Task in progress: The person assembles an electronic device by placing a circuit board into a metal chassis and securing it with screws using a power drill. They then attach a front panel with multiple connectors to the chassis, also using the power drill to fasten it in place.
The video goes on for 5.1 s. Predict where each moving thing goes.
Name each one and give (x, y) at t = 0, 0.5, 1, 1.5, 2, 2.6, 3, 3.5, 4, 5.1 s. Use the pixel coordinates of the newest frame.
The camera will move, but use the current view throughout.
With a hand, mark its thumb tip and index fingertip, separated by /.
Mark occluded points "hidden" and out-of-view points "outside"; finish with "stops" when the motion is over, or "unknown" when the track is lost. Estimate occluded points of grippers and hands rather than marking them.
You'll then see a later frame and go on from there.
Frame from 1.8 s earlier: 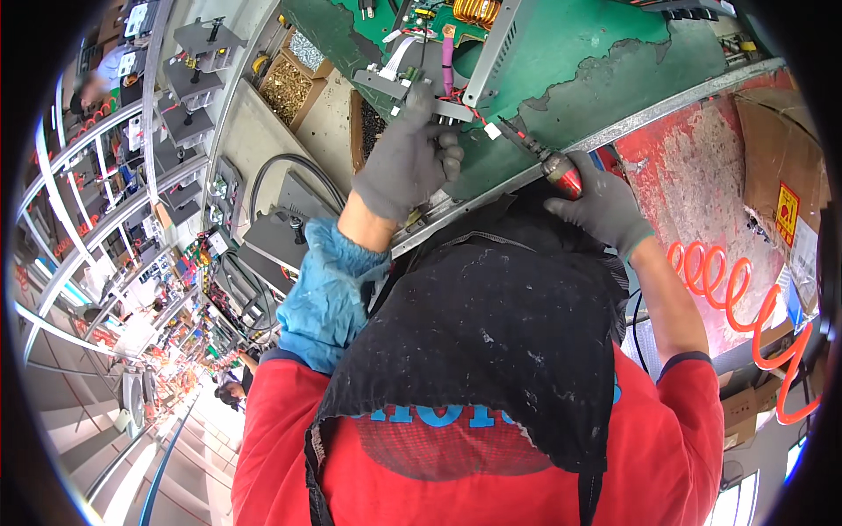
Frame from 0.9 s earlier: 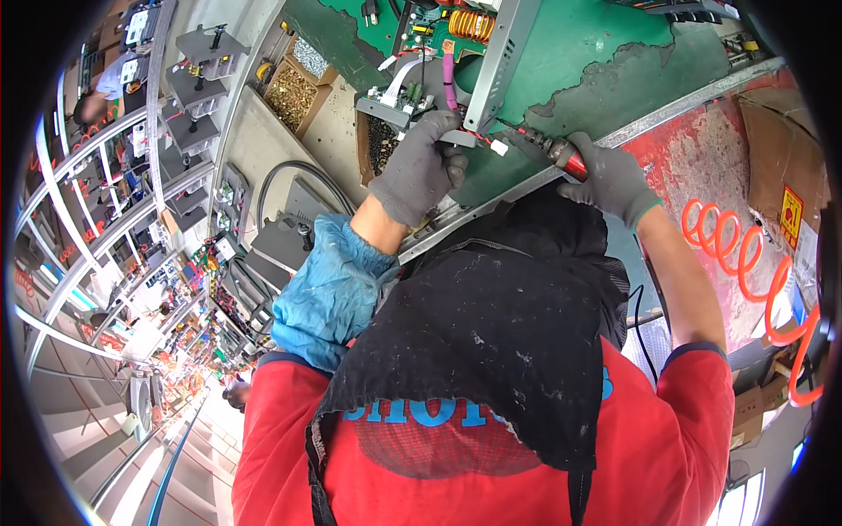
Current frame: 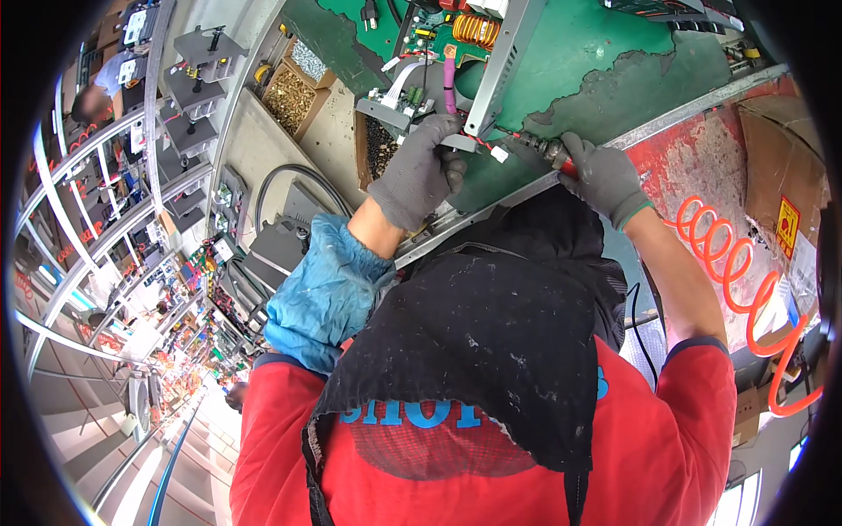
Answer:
red pneumatic screwdriver: (556, 155) (556, 157) (614, 166) (557, 230) (555, 255) (678, 203) (692, 220) (692, 220) hidden (666, 186)
grey metal welder chassis with circuit board and power cord: (455, 50) (456, 46) (436, 33) (436, 18) stops
grey metal welder chassis with circuit board: (675, 12) (675, 12) (675, 12) (675, 12) (675, 12) (675, 12) (675, 12) outside (630, 19) (609, 1)
left hand: (452, 118)/(460, 129) (443, 111)/(460, 123) (440, 147)/(422, 121) (430, 160)/(442, 140) (476, 141)/(497, 141) (558, 124)/(572, 130) (643, 92)/(650, 98) (635, 61)/(641, 67) (564, 122)/(574, 127) (590, 144)/(597, 137)
right hand: (565, 175)/(572, 145) (557, 186)/(572, 140) (603, 183)/(631, 157) (554, 244)/(584, 202) (553, 265)/(584, 217) (664, 215)/(685, 204) unknown

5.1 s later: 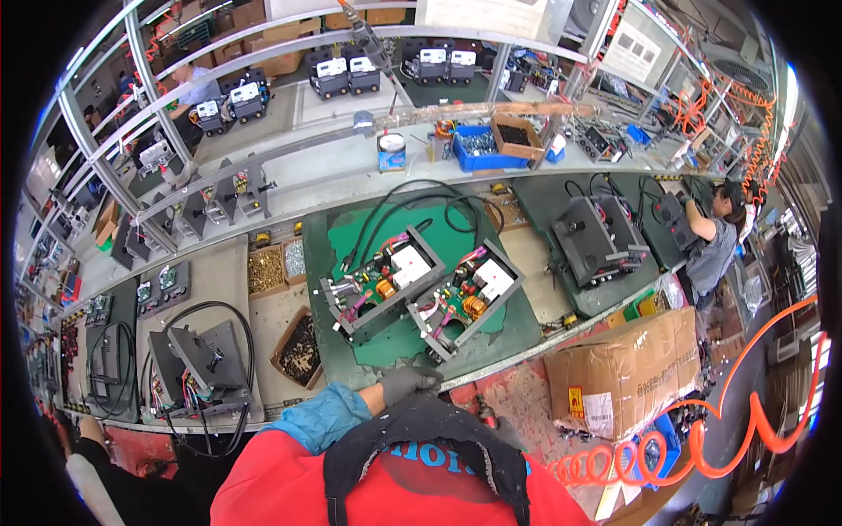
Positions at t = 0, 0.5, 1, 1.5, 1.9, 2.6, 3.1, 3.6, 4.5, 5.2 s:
red pneumatic screwdriver: (488, 417) (476, 404) (476, 406) (473, 403) (477, 408) (480, 400) (477, 398) (479, 392) (485, 395) (476, 405)
left hand: (434, 378)/(440, 377) (446, 350)/(452, 361) (447, 357)/(448, 360) (444, 354)/(448, 362) (443, 360)/(445, 369) (433, 342)/(433, 363) (437, 339)/(433, 361) (439, 337)/(441, 353) (437, 356)/(445, 363) (442, 356)/(448, 368)
right hand: (480, 425)/(493, 423) (472, 419)/(482, 403) (469, 420)/(480, 405) (468, 419)/(478, 404) (471, 421)/(476, 399) (476, 425)/(485, 401) (473, 421)/(484, 398) (477, 413)/(489, 390) (476, 415)/(493, 391) (471, 423)/(485, 401)

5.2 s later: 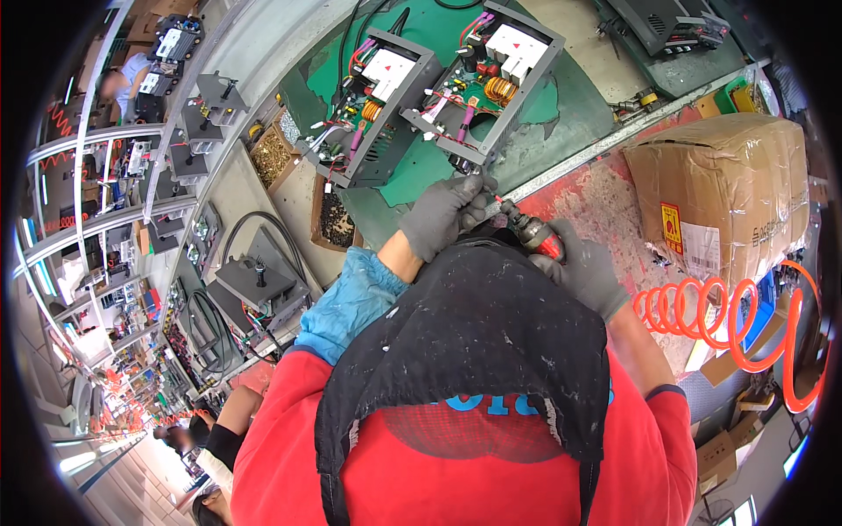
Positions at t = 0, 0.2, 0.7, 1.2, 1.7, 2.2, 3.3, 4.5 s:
red pneumatic screwdriver: (537, 235) (537, 237) (546, 233) (537, 220) (524, 216) (524, 216) (534, 236) (532, 235)
left hand: (474, 175)/(491, 187) (481, 181)/(492, 193) (461, 154)/(471, 173) (458, 151)/(465, 160) (453, 152)/(464, 158) (459, 151)/(464, 159) (473, 188)/(483, 194) (479, 187)/(493, 191)
right hand: (532, 264)/(550, 226) (535, 264)/(550, 227) (541, 261)/(556, 224) (532, 250)/(546, 214) (523, 244)/(536, 214) (520, 243)/(533, 213) (531, 262)/(542, 227) (529, 261)/(540, 226)

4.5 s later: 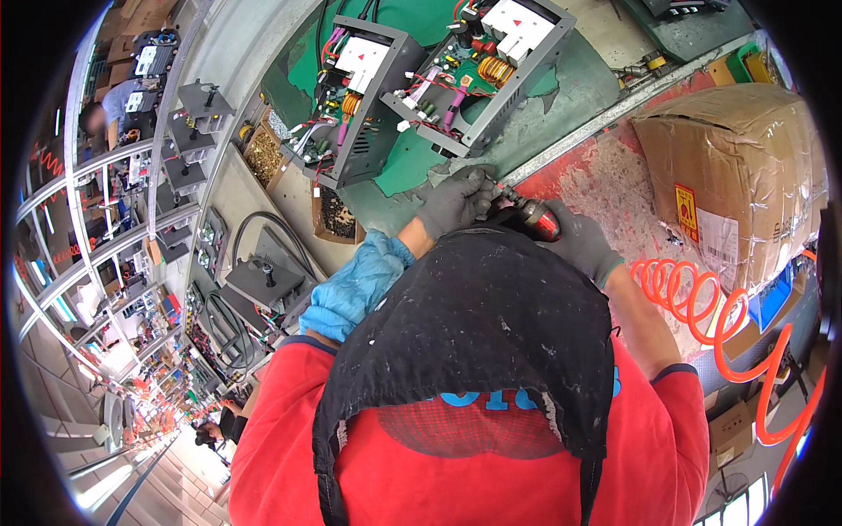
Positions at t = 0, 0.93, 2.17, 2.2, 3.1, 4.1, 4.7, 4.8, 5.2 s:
red pneumatic screwdriver: (537, 217) (525, 199) (527, 190) (527, 189) (576, 201) (533, 220) hidden hidden hidden
grey metal welder chassis with circuit board and power cord: (351, 101) (351, 101) (351, 101) (351, 101) (351, 101) (351, 101) (351, 101) (351, 101) (366, 88)
grey metal welder chassis with circuit board: (485, 70) (483, 72) (484, 70) (484, 69) (471, 54) stops
left hand: (477, 170)/(493, 173) (456, 134)/(464, 141) (460, 132)/(463, 141) (460, 132)/(463, 142) (448, 204)/(454, 191) (377, 186)/(379, 179) (363, 187)/(369, 180) (370, 178)/(375, 170) (386, 178)/(393, 167)
right hand: (535, 245)/(546, 206) (521, 228)/(535, 196) (528, 210)/(542, 183) (528, 210)/(542, 183) (563, 221)/(586, 194) (489, 125)/(498, 82) (368, 158)/(354, 124) (340, 178)/(327, 145) (326, 172)/(339, 143)

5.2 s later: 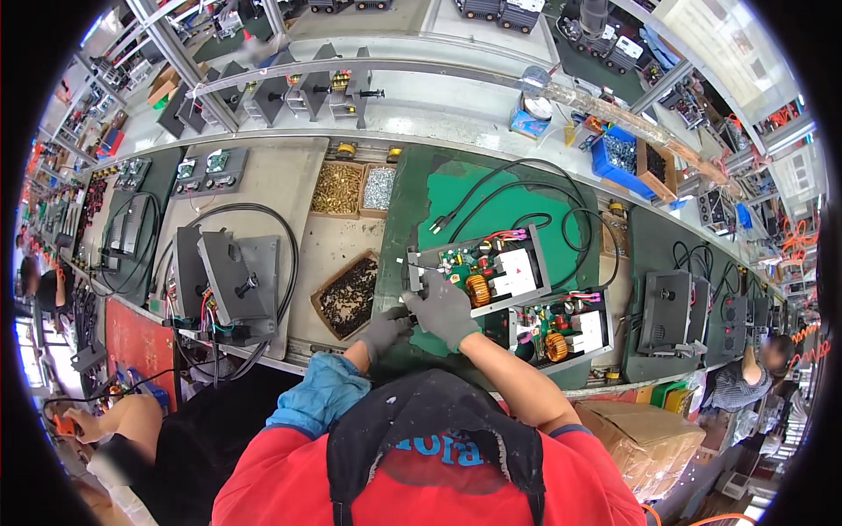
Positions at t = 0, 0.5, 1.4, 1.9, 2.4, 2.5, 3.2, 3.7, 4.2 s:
grey metal welder chassis with circuit board and power cord: (483, 274) (457, 285) (465, 282) (462, 278) (457, 286) (460, 285) (464, 290) stops
grey and black pneumatic screwdriver: (593, 16) (593, 16) (593, 16) (593, 16) (593, 16) (593, 16) outside (687, 78) (611, 406)
left hand: (409, 320)/(412, 313) (426, 341)/(408, 298) (454, 326)/(430, 283) (435, 329)/(453, 289) (358, 282)/(347, 276) (355, 294)/(341, 286) (359, 309)/(355, 310) (338, 305)/(342, 297) (367, 297)/(378, 287)
right hand: (406, 295)/(427, 282) (534, 285)/(495, 272) (468, 294)/(483, 269) (466, 287)/(479, 262) (464, 308)/(486, 276) (467, 312)/(486, 278) (569, 15)/(592, 17) (711, 61)/(705, 43) (637, 363)/(685, 255)

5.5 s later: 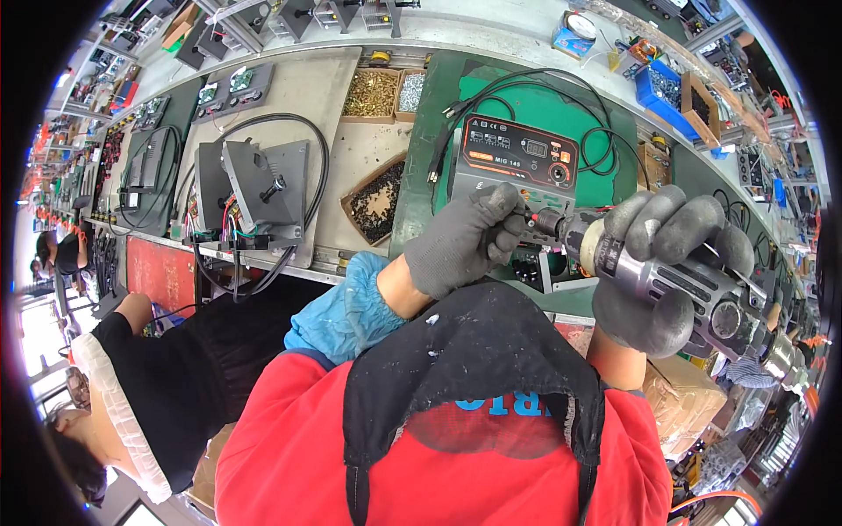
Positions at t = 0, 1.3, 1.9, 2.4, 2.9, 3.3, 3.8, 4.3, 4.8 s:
grey and black pneumatic screwdriver: (664, 279) (560, 198) (544, 214) (669, 200) (595, 233) (550, 209) (486, 171) (427, 168) (403, 159)
left hand: (503, 186)/(519, 207) (486, 193)/(465, 147) (508, 215)/(510, 191) (509, 221)/(511, 194) (504, 211)/(499, 167) (483, 179)/(488, 178) (489, 160)/(491, 180) (497, 166)/(503, 180) (497, 165)/(504, 185)
right hand: (676, 332)/(750, 248) (625, 249)/(681, 174) (632, 254)/(706, 165) (639, 278)/(711, 184) (662, 283)/(714, 175) (618, 265)/(686, 185) (573, 249)/(640, 166) (538, 229)/(594, 174) (531, 208)/(574, 146)

